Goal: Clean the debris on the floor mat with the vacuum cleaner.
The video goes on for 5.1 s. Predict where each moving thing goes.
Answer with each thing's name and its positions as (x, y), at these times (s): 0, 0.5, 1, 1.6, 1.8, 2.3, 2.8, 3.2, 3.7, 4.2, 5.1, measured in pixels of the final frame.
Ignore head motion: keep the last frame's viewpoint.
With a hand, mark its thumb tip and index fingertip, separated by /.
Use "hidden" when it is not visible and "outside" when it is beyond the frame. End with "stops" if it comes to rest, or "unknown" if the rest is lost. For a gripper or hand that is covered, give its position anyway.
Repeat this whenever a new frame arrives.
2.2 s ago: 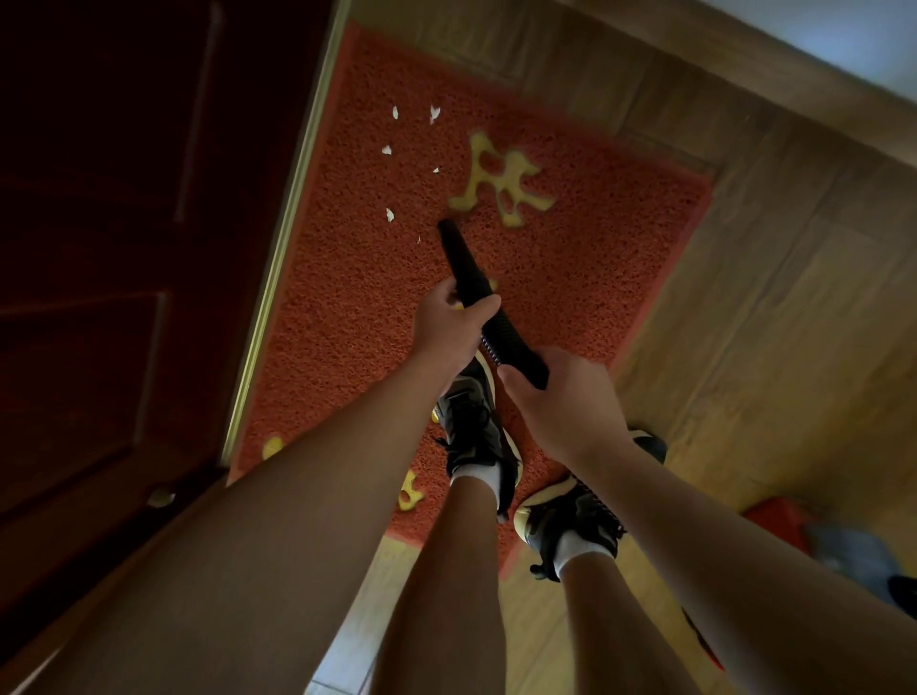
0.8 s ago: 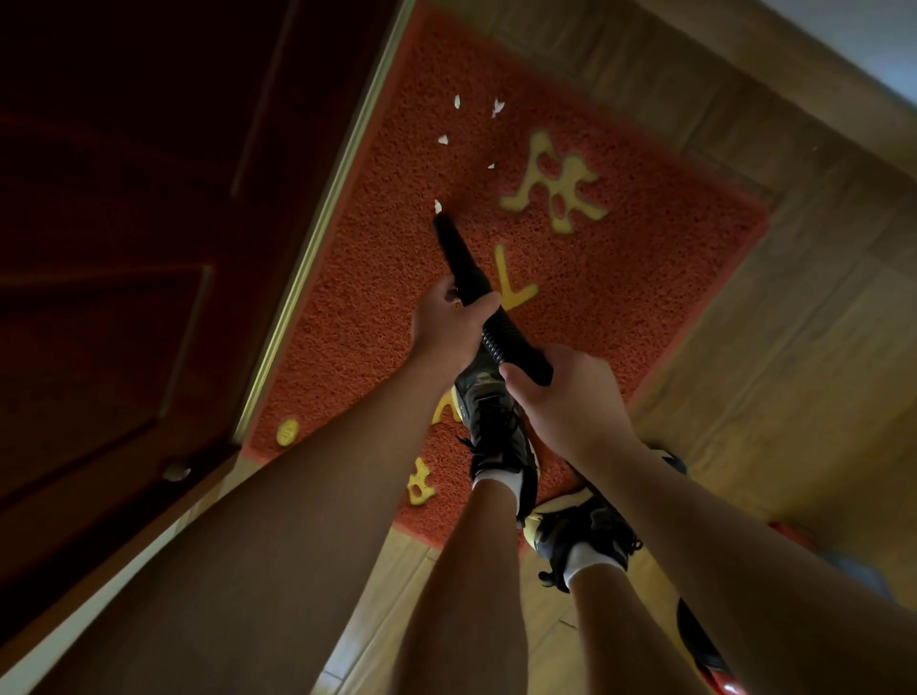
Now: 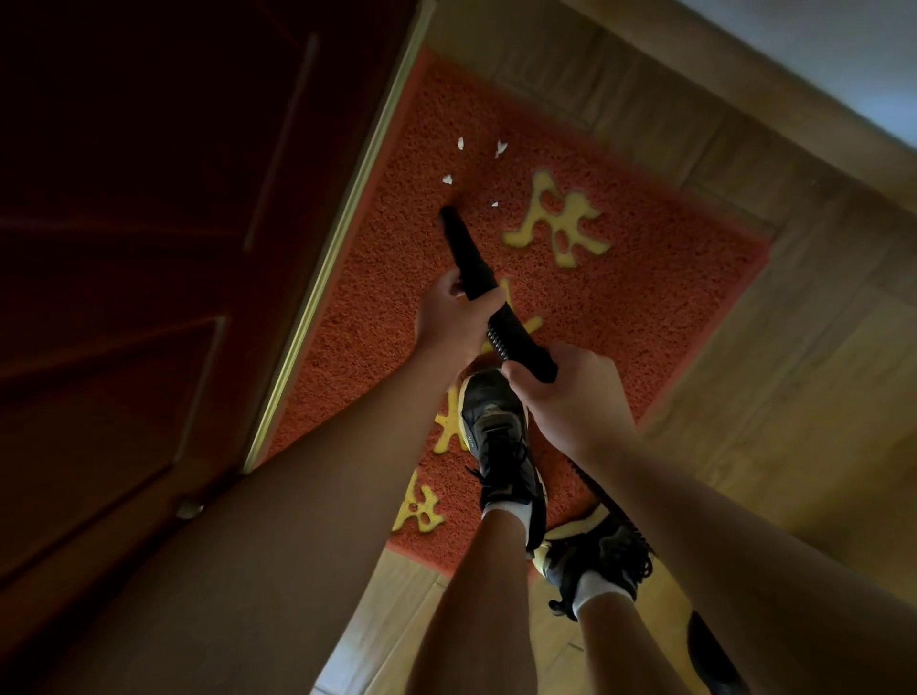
black vacuum hose with nozzle: (490, 297) (486, 269) (487, 267) (537, 286) (552, 282) (581, 275) (577, 250) (565, 231) (541, 220) (519, 214) (509, 246)
left hand: (504, 287)/(483, 274) (502, 259)/(479, 250) (502, 258)/(481, 248) (547, 274)/(526, 262) (561, 269)/(540, 256) (589, 262)/(565, 253) (585, 238)/(565, 229) (573, 220)/(551, 214) (552, 209)/(525, 200) (529, 206)/(508, 201) (520, 238)/(503, 229)
right hand: (508, 363)/(543, 390) (501, 338)/(531, 361) (503, 335)/(532, 362) (554, 348)/(581, 376) (572, 344)/(598, 372) (606, 335)/(626, 365) (604, 308)/(621, 338) (591, 292)/(613, 322) (567, 282)/(602, 310) (543, 276)/(581, 304) (530, 310)/(563, 340)

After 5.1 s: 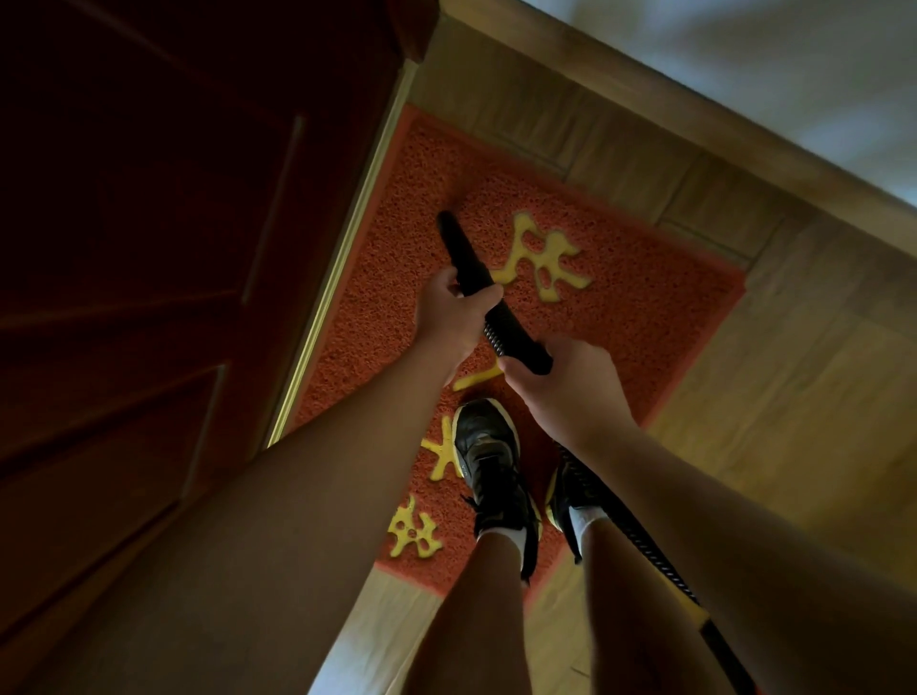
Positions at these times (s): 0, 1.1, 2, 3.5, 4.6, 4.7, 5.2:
black vacuum hose with nozzle: (484, 295) (449, 407) (554, 486) (431, 580) (445, 670) (458, 682) outside
left hand: (497, 285)/(482, 274) (462, 389)/(451, 378) (563, 464)/(549, 448) (443, 554)/(439, 539) (456, 647)/(447, 621) (466, 657)/(461, 638) outside/(520, 681)
right hand: (503, 357)/(534, 385) (469, 469)/(496, 497) (571, 551)/(594, 580) (441, 651)/(467, 673) outside outside outside

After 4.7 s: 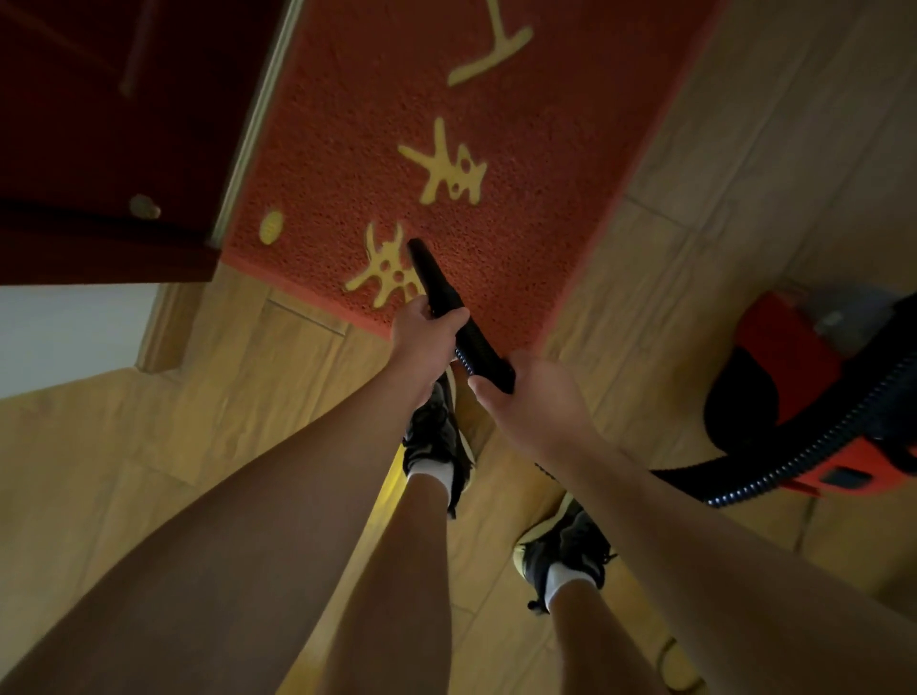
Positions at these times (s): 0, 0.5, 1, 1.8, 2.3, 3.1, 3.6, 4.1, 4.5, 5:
black vacuum hose with nozzle: (454, 317) (533, 359) (620, 432) (728, 472) (763, 459) (766, 446) (772, 438) (772, 439) (759, 439) (728, 436)
left hand: (464, 307)/(457, 302) (540, 353)/(525, 338) (632, 429)/(611, 402) (743, 490)/(718, 457) (780, 474)/(748, 437) (790, 465)/(758, 430) (796, 462)/(765, 422) (794, 462)/(769, 425) (780, 458)/(755, 422) (752, 455)/(728, 423)
right hand: (473, 373)/(497, 387) (554, 431)/(573, 440) (647, 517)/(657, 523) (756, 572)/(753, 547) (793, 552)/(791, 526) (855, 500)/(845, 495) (857, 475)/(857, 493) (851, 472)/(860, 493) (855, 480)/(862, 494) (828, 485)/(840, 494)

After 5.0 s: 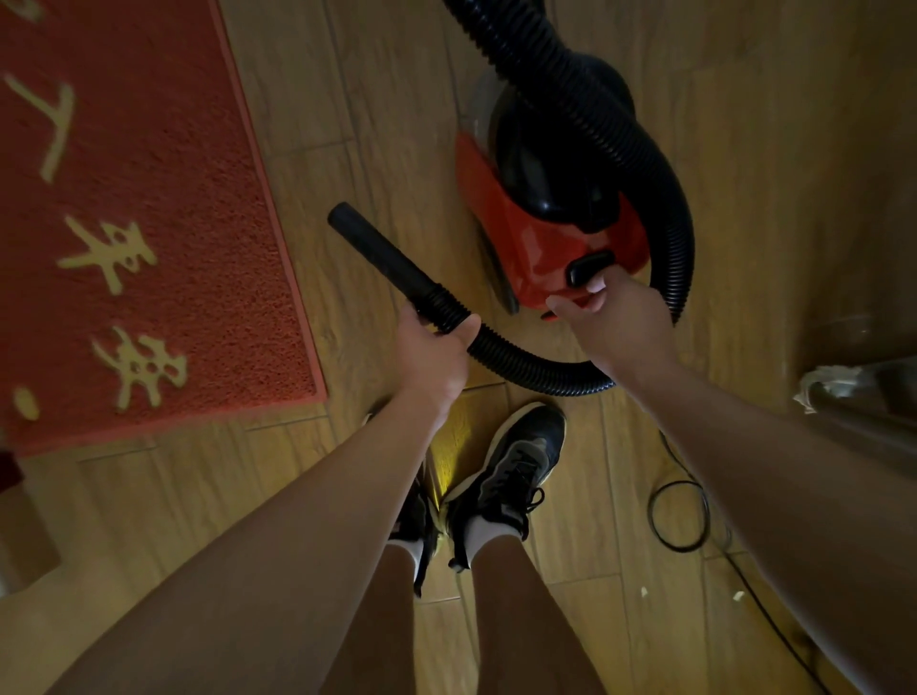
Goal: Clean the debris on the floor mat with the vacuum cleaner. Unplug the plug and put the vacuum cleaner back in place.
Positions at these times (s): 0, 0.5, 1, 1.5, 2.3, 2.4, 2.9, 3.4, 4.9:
black vacuum hose with nozzle: (446, 312) (389, 329) (322, 343) (279, 363) (302, 375) (299, 374) (291, 372) (259, 379) hidden
left hand: (474, 315)/(444, 299) (407, 333)/(383, 319) (323, 343)/(303, 329) (266, 365)/(266, 358) (291, 379)/(299, 377) (290, 379)/(296, 378) (271, 379)/(265, 380) (161, 360)/(168, 348) unknown
right hand: (549, 293)/(589, 289) (471, 302)/(500, 288) (370, 276)/(390, 238) (295, 284)/(313, 244) (300, 293)/(319, 258) (298, 291)/(318, 256) (276, 269)/(301, 239) (195, 245)/(245, 213) unknown

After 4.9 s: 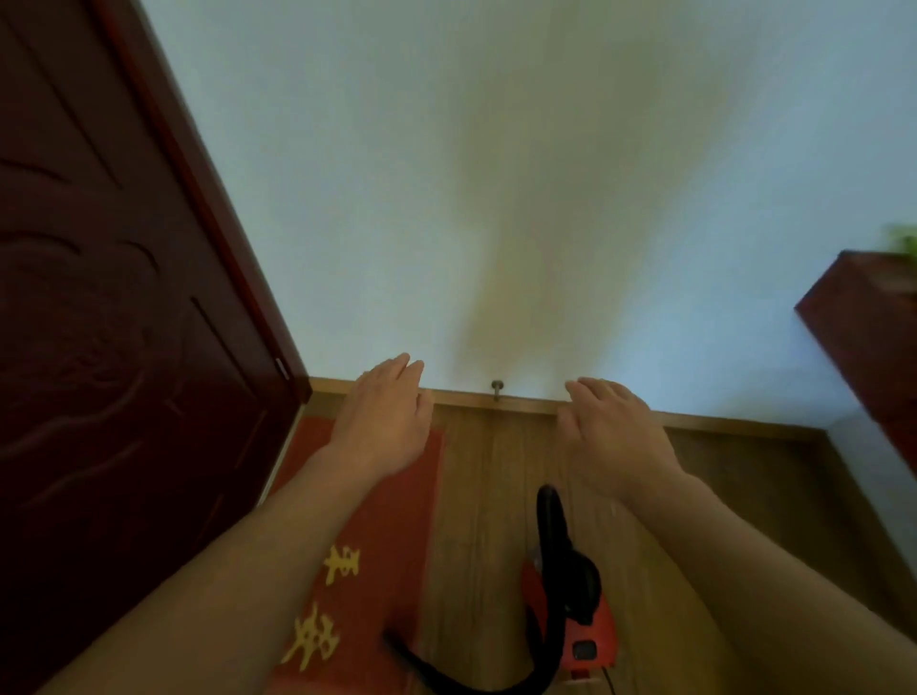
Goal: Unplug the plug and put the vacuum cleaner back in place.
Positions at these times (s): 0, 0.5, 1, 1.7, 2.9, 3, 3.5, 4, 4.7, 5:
left hand: (426, 386)/(416, 355) (554, 228)/(533, 188) (700, 167)/(666, 135) outside unknown
right hand: (566, 406)/(565, 392) (746, 256)/(738, 224) outside outside unknown

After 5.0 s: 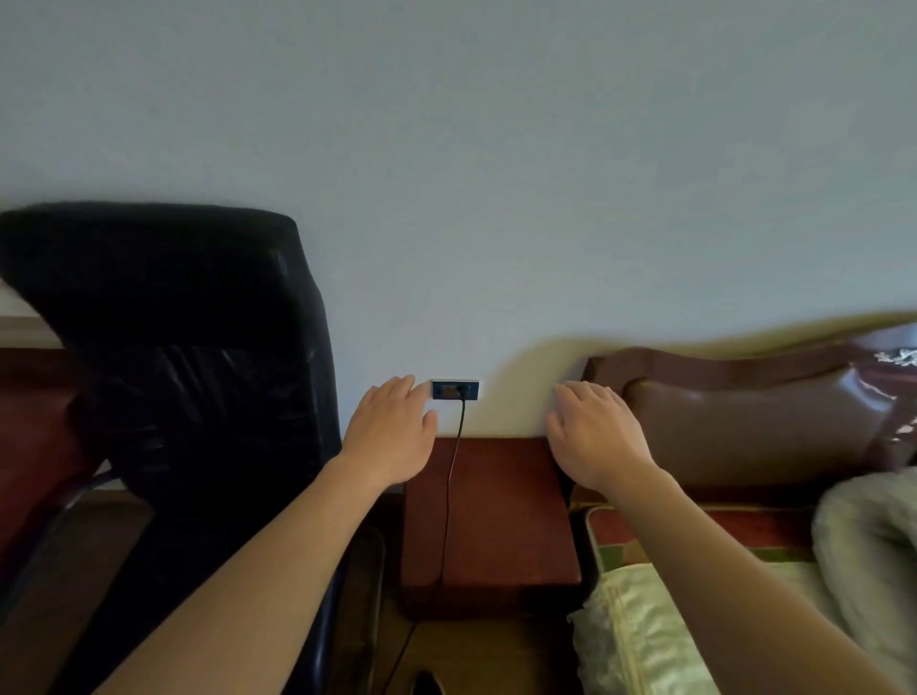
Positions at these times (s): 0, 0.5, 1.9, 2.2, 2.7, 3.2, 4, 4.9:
black power cord with plug: (463, 393) (463, 393) (463, 393) (462, 392) (463, 394) (462, 397) (458, 427) (460, 404)
left hand: (429, 406)/(423, 389) (416, 368)/(412, 354) (456, 460)/(454, 463) (454, 457)/(452, 467) (455, 459)/(452, 463) (455, 460)/(453, 466) (447, 502)/(444, 508) (448, 497)/(447, 502)
right hand: (554, 407)/(558, 400) (503, 376)/(509, 376) (481, 409)/(483, 406) (473, 401)/(475, 399) (462, 393)/(460, 404) (463, 395)/(458, 399) (460, 433)/(454, 434) (458, 405)/(452, 409)

